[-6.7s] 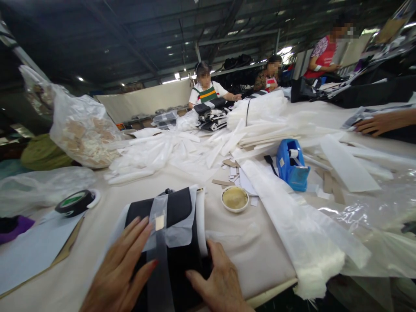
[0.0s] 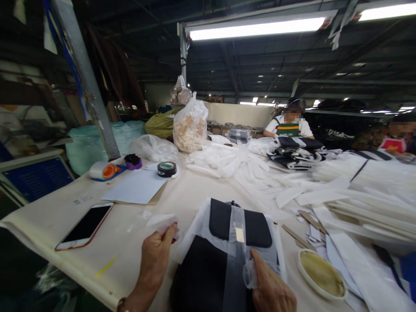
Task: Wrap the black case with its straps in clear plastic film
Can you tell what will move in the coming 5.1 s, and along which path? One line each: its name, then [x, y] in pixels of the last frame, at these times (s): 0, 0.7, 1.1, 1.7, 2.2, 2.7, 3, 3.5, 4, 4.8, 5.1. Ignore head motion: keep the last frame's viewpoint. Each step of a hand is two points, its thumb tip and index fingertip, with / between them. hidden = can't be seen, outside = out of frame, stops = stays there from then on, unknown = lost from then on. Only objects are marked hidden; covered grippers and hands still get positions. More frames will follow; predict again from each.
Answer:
clear plastic film strip: [164, 226] [224, 245] [234, 253] [229, 253] [239, 257] [239, 258] [237, 257] [232, 256] [228, 255] stops
left hand: [177, 224]/[176, 229] [228, 244]/[232, 254] [239, 256]/[246, 259] [252, 262]/[259, 270] [257, 299]/[265, 274] [266, 304]/[269, 282] [270, 308]/[273, 279] [276, 308]/[272, 283] [280, 311]/[275, 278] outside/[269, 285] outside/[270, 286]
right hand: [263, 275]/[253, 251] [264, 278]/[249, 250] [263, 263]/[254, 253] [266, 263]/[258, 258] [272, 277]/[266, 261] [271, 296]/[266, 272] [262, 271]/[264, 278] [249, 266]/[251, 273] [237, 261]/[239, 270] [249, 260]/[245, 270] [247, 263]/[248, 277]

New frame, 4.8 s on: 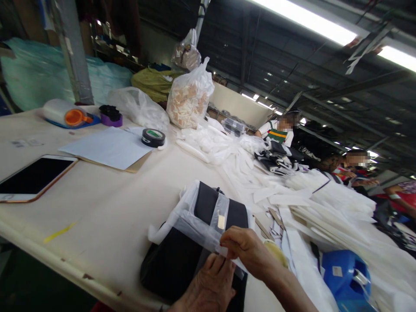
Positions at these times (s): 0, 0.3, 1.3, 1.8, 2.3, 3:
clear plastic film strip: [207, 237] [205, 235] [202, 232] [201, 230] [199, 229] [197, 227]
left hand: [235, 291]/[234, 263] [238, 290]/[235, 264] [236, 285]/[240, 274] [236, 299]/[240, 275] [241, 298]/[231, 255] [235, 292]/[229, 248]
right hand: [228, 244]/[222, 252] [226, 246]/[225, 258] [204, 233]/[205, 244] [204, 234]/[206, 239] [204, 234]/[205, 239] [204, 219]/[204, 220]

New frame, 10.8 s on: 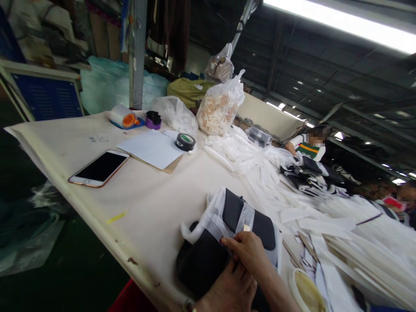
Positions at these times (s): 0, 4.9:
black case with wrapped straps: [229, 252] [240, 255]
clear plastic film strip: [224, 234] [242, 257]
left hand: outside/[260, 270] [207, 270]/[207, 276]
right hand: [225, 237]/[233, 251] [272, 254]/[273, 248]

